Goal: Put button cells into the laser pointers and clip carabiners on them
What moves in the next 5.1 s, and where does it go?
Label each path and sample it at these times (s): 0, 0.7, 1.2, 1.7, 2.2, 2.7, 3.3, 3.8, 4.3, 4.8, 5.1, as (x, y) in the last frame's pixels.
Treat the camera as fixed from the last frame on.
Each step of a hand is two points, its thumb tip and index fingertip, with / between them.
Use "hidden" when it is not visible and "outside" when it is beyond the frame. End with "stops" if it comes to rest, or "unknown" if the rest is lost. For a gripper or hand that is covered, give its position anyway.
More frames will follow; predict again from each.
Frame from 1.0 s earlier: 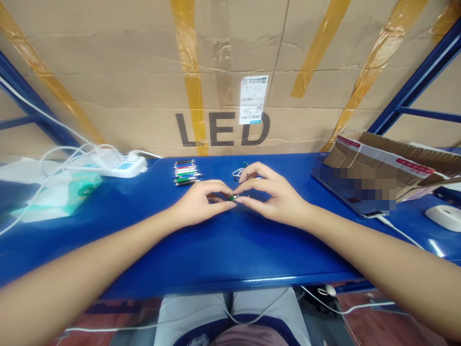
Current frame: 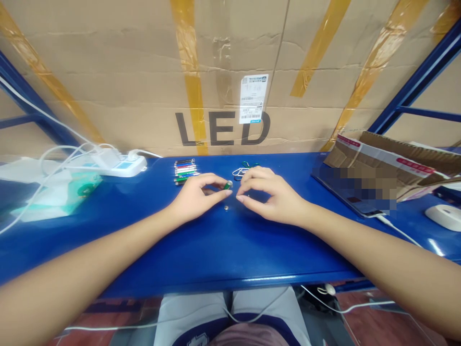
green laser pointer: (225, 186) (223, 184) (223, 189) (226, 187) (227, 190) (232, 197) (230, 194) (233, 195) (233, 202) (231, 207) (231, 199)
silver button cell: (226, 208) (229, 212) (235, 205) (241, 185) (238, 186) (235, 191) hidden hidden hidden hidden hidden
silver end cap with ring: hidden hidden hidden hidden hidden hidden (245, 192) (243, 187) (241, 201) (241, 203) (239, 195)
left hand: (233, 193)/(230, 188) (231, 189)/(227, 185) (231, 193)/(232, 189) (232, 189)/(230, 184) (236, 198)/(234, 192) (238, 203)/(239, 197) (238, 200)/(240, 195) (239, 203)/(239, 199) (241, 203)/(241, 212) (240, 202)/(244, 215) (240, 193)/(241, 204)
right hand: (239, 198)/(238, 198) (235, 217)/(230, 215) (238, 206)/(238, 206) (238, 187)/(242, 189) (238, 185)/(240, 190) (237, 192)/(237, 191) (247, 194)/(249, 194) (241, 184)/(255, 197) (241, 205)/(251, 205) (243, 207)/(252, 210) (245, 196)/(248, 204)

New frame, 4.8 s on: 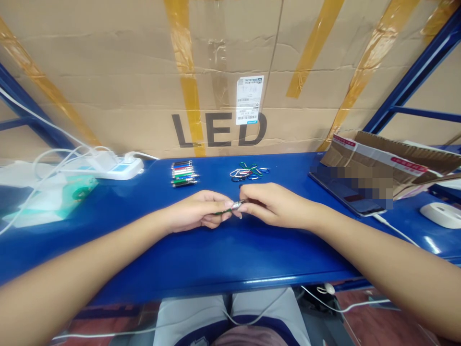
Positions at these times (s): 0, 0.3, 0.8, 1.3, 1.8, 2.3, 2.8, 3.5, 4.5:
green laser pointer: (226, 210) (226, 201) (222, 217) (228, 201) (221, 195) (217, 199) (213, 185) (195, 187) (190, 190)
silver end cap with ring: (236, 205) (235, 197) (233, 216) (239, 201) (232, 194) (233, 198) (222, 180) (202, 186) (199, 184)
left hand: (236, 204)/(240, 217) (235, 195)/(236, 205) (238, 212)/(239, 224) (229, 203)/(238, 202) (231, 192)/(232, 200) (234, 195)/(233, 206) (223, 187)/(221, 183) (193, 183)/(197, 181) (191, 178)/(190, 175)
right hand: (239, 209)/(248, 212) (241, 198)/(244, 205) (243, 216)/(244, 227) (237, 198)/(245, 205) (232, 187)/(247, 204) (232, 190)/(249, 208) (246, 190)/(246, 188) (244, 191)/(241, 188) (243, 189)/(239, 183)

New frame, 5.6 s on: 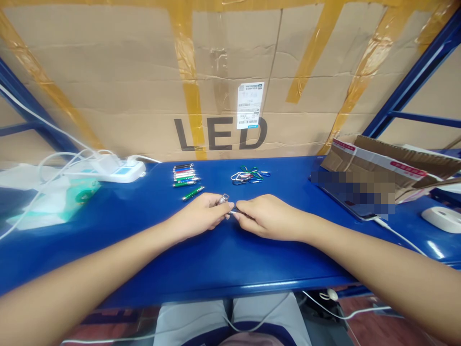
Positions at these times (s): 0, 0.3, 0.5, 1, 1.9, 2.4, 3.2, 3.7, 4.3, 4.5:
green laser pointer: (192, 194) (192, 194) (192, 194) (192, 194) hidden hidden (195, 194) (209, 191) (213, 189) (207, 192)
silver end cap with ring: (201, 188) (201, 188) (201, 188) (201, 188) hidden hidden (203, 191) (216, 186) (212, 186) (211, 185)
black laser pointer: (220, 202) (222, 201) (227, 199) (237, 202) (247, 191) hidden hidden hidden (291, 174) (291, 174)
black carabiner: (235, 210) (237, 208) (238, 197) (238, 193) (252, 176) hidden hidden hidden (279, 179) (279, 179)
green carabiner: hidden hidden hidden hidden hidden (258, 174) (257, 173) (259, 176) (224, 188) (228, 194)
left hand: (239, 206)/(225, 214) (241, 200)/(228, 215) (240, 199)/(238, 211) (245, 201)/(233, 219) (224, 193)/(225, 194) (204, 187)/(195, 192) (202, 192)/(197, 192) (218, 190)/(215, 189) (223, 180)/(220, 193) (226, 190)/(217, 200)
right hand: (235, 218)/(245, 222) (236, 213)/(244, 219) (240, 200)/(248, 209) (240, 197)/(247, 204) (254, 171)/(262, 180) (279, 172)/(285, 175) (264, 177)/(260, 175) (262, 181)/(262, 179) (232, 191)/(232, 192) (231, 198)/(232, 194)

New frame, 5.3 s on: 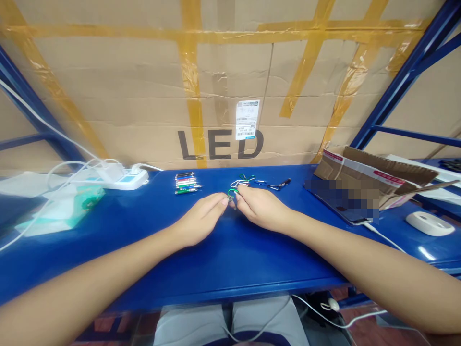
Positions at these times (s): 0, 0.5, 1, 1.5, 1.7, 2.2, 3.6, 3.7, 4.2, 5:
green laser pointer: (219, 207) (224, 213) (230, 203) (261, 202) (279, 201) (294, 193) hidden hidden hidden (295, 190)
silver end cap with ring: (225, 197) (231, 200) (236, 200) (264, 192) hidden hidden hidden hidden hidden hidden
green carabiner: (232, 192) (233, 192) (244, 196) (265, 185) hidden hidden hidden hidden hidden (301, 184)
green laser pointer: (184, 191) (184, 191) (184, 191) (187, 191) (188, 191) (191, 191) (216, 204) (216, 205) (216, 206) (220, 200)
green carabiner: hidden hidden hidden hidden hidden (245, 179) hidden hidden (254, 185) (243, 197)
left hand: (228, 196)/(229, 211) (235, 198)/(232, 207) (231, 206)/(232, 198) (206, 195)/(205, 196) (198, 193)/(196, 194) (190, 192)/(189, 190) (226, 206)/(227, 204) (226, 206)/(227, 204) (227, 207)/(227, 206) (236, 198)/(229, 206)
right hand: (236, 199)/(239, 203) (237, 198)/(240, 201) (242, 197)/(250, 204) (260, 182)/(262, 188) (274, 188)/(277, 190) (290, 188)/(287, 183) (249, 187)/(243, 178) (251, 187)/(244, 181) (256, 189)/(250, 187) (246, 201)/(239, 196)

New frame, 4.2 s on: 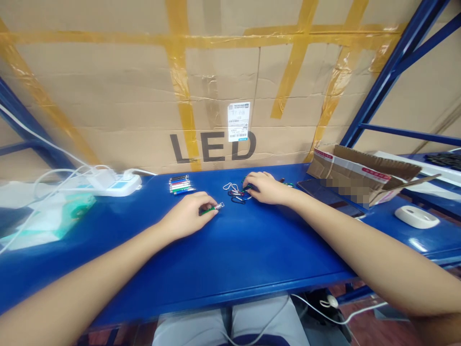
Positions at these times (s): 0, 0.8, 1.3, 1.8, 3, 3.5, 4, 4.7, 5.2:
green laser pointer: (208, 210) (211, 204) (217, 209) (212, 203) (211, 203) (221, 212) (224, 207) (219, 200) (253, 203)
green carabiner: (247, 186) (235, 200) (233, 207) (228, 207) (225, 210) (227, 195) (226, 195) (228, 191) hidden
left hand: (219, 210)/(220, 209) (226, 201)/(220, 209) (237, 210)/(232, 223) (232, 206)/(224, 213) (225, 204)/(220, 213) (232, 210)/(232, 222) (231, 203)/(230, 217) (225, 203)/(224, 203) (205, 202)/(205, 199)
right hand: (249, 190)/(243, 189) (238, 203)/(230, 199) (232, 210)/(224, 206) (234, 207)/(215, 194) (231, 213)/(235, 211) (232, 198)/(236, 199) (231, 199)/(235, 199) (234, 196)/(237, 198) (265, 196)/(272, 202)

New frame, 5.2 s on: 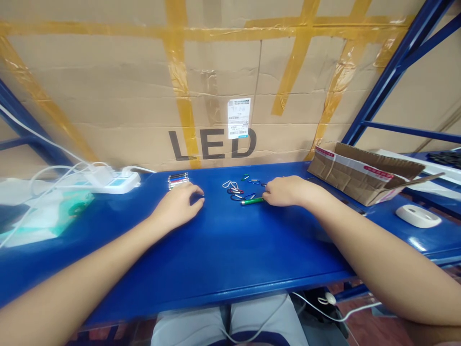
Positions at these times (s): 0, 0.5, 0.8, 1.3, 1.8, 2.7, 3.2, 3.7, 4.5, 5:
green laser pointer: (252, 201) (275, 189) hidden hidden hidden (276, 188) stops
blue laser pointer: (183, 188) (183, 188) (185, 189) (189, 195) (209, 193) (208, 198) (205, 201) (203, 202) (203, 199) (206, 201)
green carabiner: (246, 178) (246, 178) (246, 178) (250, 182) (242, 179) (233, 194) (253, 193) hidden hidden hidden
blue carabiner: hidden (248, 198) (248, 198) (248, 198) (248, 198) (248, 198) (248, 198) (247, 196) (225, 204) (224, 206)
left hand: (204, 199)/(203, 196) (190, 192)/(188, 185) (187, 191)/(185, 187) (193, 196)/(190, 195) (215, 197)/(211, 198) (226, 202)/(223, 209) (223, 203)/(223, 209) (223, 203)/(223, 210) (221, 199)/(216, 209) (222, 202)/(217, 212)
right hand: (264, 194)/(272, 200) (287, 181)/(282, 175) (252, 186)/(249, 180) (252, 184)/(248, 183) (243, 179)/(244, 182) (224, 202)/(224, 198) (249, 197)/(251, 196) (250, 194)/(249, 197) (224, 211)/(228, 208) (226, 212)/(235, 212)

